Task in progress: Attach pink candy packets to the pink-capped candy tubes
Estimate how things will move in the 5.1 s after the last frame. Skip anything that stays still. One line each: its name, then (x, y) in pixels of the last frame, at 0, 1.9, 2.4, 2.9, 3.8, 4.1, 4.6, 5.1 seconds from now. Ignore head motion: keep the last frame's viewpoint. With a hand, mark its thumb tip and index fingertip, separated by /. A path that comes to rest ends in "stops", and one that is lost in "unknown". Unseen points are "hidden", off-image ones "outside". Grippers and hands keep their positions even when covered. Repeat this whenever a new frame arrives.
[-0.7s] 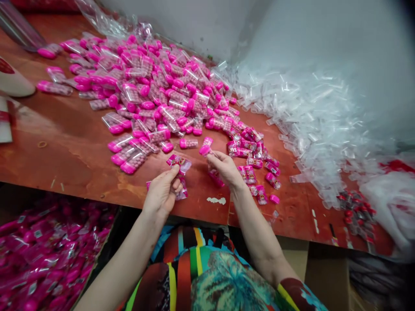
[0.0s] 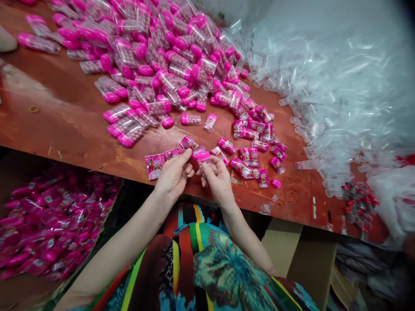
small pink-capped candy tube: (204, 162) hidden (215, 174) (209, 165) (204, 171) (204, 169) (211, 166) (267, 162)
pink printed packet sleeve: (190, 145) (241, 157) (200, 158) (194, 157) (195, 152) (202, 163) (211, 166) hidden
left hand: (196, 151)/(188, 159) (249, 167)/(234, 179) (204, 154)/(196, 164) (198, 157)/(192, 167) (208, 163)/(205, 173) (214, 172)/(208, 184) (219, 176)/(216, 188) (174, 171)/(176, 181)

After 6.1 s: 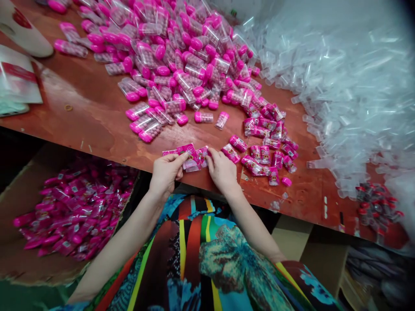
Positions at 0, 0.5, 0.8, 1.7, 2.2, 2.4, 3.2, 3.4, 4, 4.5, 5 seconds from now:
small pink-capped candy tube: (222, 120) (222, 120) (222, 120) (222, 120) (222, 120) (222, 120) (212, 146) (210, 151) (213, 156) (211, 159) (211, 160)
pink printed packet sleeve: (188, 154) (196, 154) (199, 150) (201, 144) (210, 135) (206, 133) (194, 132) (198, 135) (202, 139) stops
left hand: (191, 154)/(184, 164) (194, 153)/(187, 163) (201, 152)/(196, 160) (206, 145)/(202, 151) (216, 138)/(209, 147) (210, 134)/(204, 141) (194, 133)/(190, 140) (197, 136)/(195, 144) (202, 141)/(198, 149) (210, 147)/(208, 156) (212, 150)/(206, 164)
right hand: (208, 156)/(206, 149) (205, 155)/(202, 147) (205, 153)/(205, 143) (211, 147)/(211, 139) (214, 140)/(210, 130) (213, 131)/(207, 129) (217, 139)/(210, 136) (215, 144)/(211, 139) (217, 152)/(214, 143) (214, 155)/(212, 146) (213, 155)/(208, 148)

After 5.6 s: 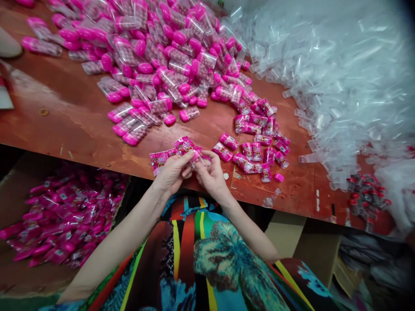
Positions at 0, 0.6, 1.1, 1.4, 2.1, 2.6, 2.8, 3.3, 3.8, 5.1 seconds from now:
small pink-capped candy tube: (200, 158) (201, 159) (195, 157) (216, 152) hidden hidden hidden hidden hidden hidden
small pink-capped candy tube: (189, 113) (189, 113) (189, 113) (189, 113) (189, 113) (189, 113) (189, 113) (186, 113) (191, 144) (201, 158)
pink printed packet sleeve: (187, 147) (194, 152) (194, 156) (216, 152) hidden hidden hidden hidden hidden hidden
pink printed packet sleeve: hidden hidden hidden hidden (194, 153) (193, 148) (187, 148) (166, 137) (167, 139) (183, 149)
left hand: (196, 151)/(194, 163) (202, 159)/(199, 175) (207, 163)/(202, 171) (198, 160)/(200, 161) (197, 159)/(194, 159) (200, 155)/(194, 162) (195, 148)/(188, 158) (169, 135)/(159, 145) (168, 133)/(163, 140) (182, 142)/(178, 151)
right hand: (197, 162)/(200, 156) (197, 165)/(202, 152) (203, 170)/(202, 160) (222, 161)/(223, 151) (203, 159)/(198, 154) (200, 153)/(203, 147) (196, 150)/(194, 144) (191, 119)/(185, 110) (191, 142)/(188, 143) (202, 158)/(200, 154)

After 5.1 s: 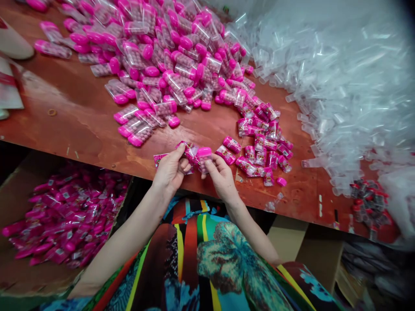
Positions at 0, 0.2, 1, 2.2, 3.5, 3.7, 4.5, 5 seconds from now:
small pink-capped candy tube: (205, 161) (205, 162) (203, 166) (208, 172) (213, 169) (211, 172) (215, 175) (221, 173)
pink printed packet sleeve: (187, 151) (190, 150) (190, 154) (197, 151) (200, 154) stops
left hand: (187, 144)/(182, 153) (190, 144)/(184, 156) (205, 158)/(198, 169) (207, 155)/(207, 169) (210, 163)/(206, 173) (208, 161)/(206, 173) (200, 154)/(192, 163) (202, 153)/(196, 156)
right hand: (206, 160)/(204, 156) (206, 161)/(204, 159) (202, 169)/(204, 155) (208, 170)/(208, 156) (206, 176)/(210, 156) (206, 178)/(210, 159) (217, 170)/(212, 173) (224, 165)/(217, 181)

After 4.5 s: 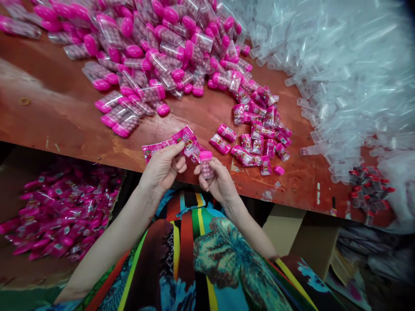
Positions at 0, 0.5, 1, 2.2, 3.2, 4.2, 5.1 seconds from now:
small pink-capped candy tube: (207, 165) (212, 163) (210, 161) (206, 156) stops
pink printed packet sleeve: (189, 142) (192, 143) (196, 143) (198, 139) (196, 143) (192, 143) (196, 146)
left hand: (189, 143)/(182, 152) (192, 142)/(186, 146) (199, 145)/(195, 150) (206, 146)/(201, 156) (207, 155)/(203, 164) (204, 154)/(200, 164) (209, 154)/(202, 165)
right hand: (209, 160)/(205, 163) (217, 154)/(210, 172) (219, 156)/(210, 149) (203, 164)/(207, 146) (202, 166)/(205, 147) (203, 162)/(203, 145) (202, 165)/(204, 150)

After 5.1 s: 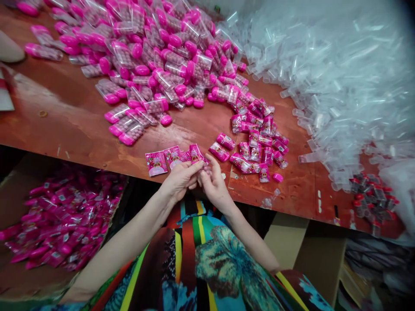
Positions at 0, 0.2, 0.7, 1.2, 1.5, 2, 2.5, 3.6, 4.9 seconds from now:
small pink-capped candy tube: (203, 163) (203, 163) (199, 167) (197, 171) (199, 172) (208, 166) (211, 164) (209, 166) (218, 153)
pink printed packet sleeve: (196, 154) (196, 154) (193, 154) (193, 156) (194, 157) (201, 150) (206, 150) (214, 147) (204, 156)
left hand: (208, 161)/(202, 172) (205, 161)/(202, 172) (196, 152)/(192, 166) (195, 155)/(190, 170) (196, 154)/(190, 169) (208, 150)/(199, 166) (211, 146)/(205, 160) (218, 136)/(213, 144) (205, 144)/(201, 152)
right hand: (201, 171)/(204, 157) (200, 168)/(201, 155) (198, 173)/(200, 157) (198, 179)/(199, 158) (200, 179)/(202, 158) (211, 174)/(209, 157) (216, 171)/(210, 156) (209, 172)/(205, 157) (207, 159)/(219, 144)

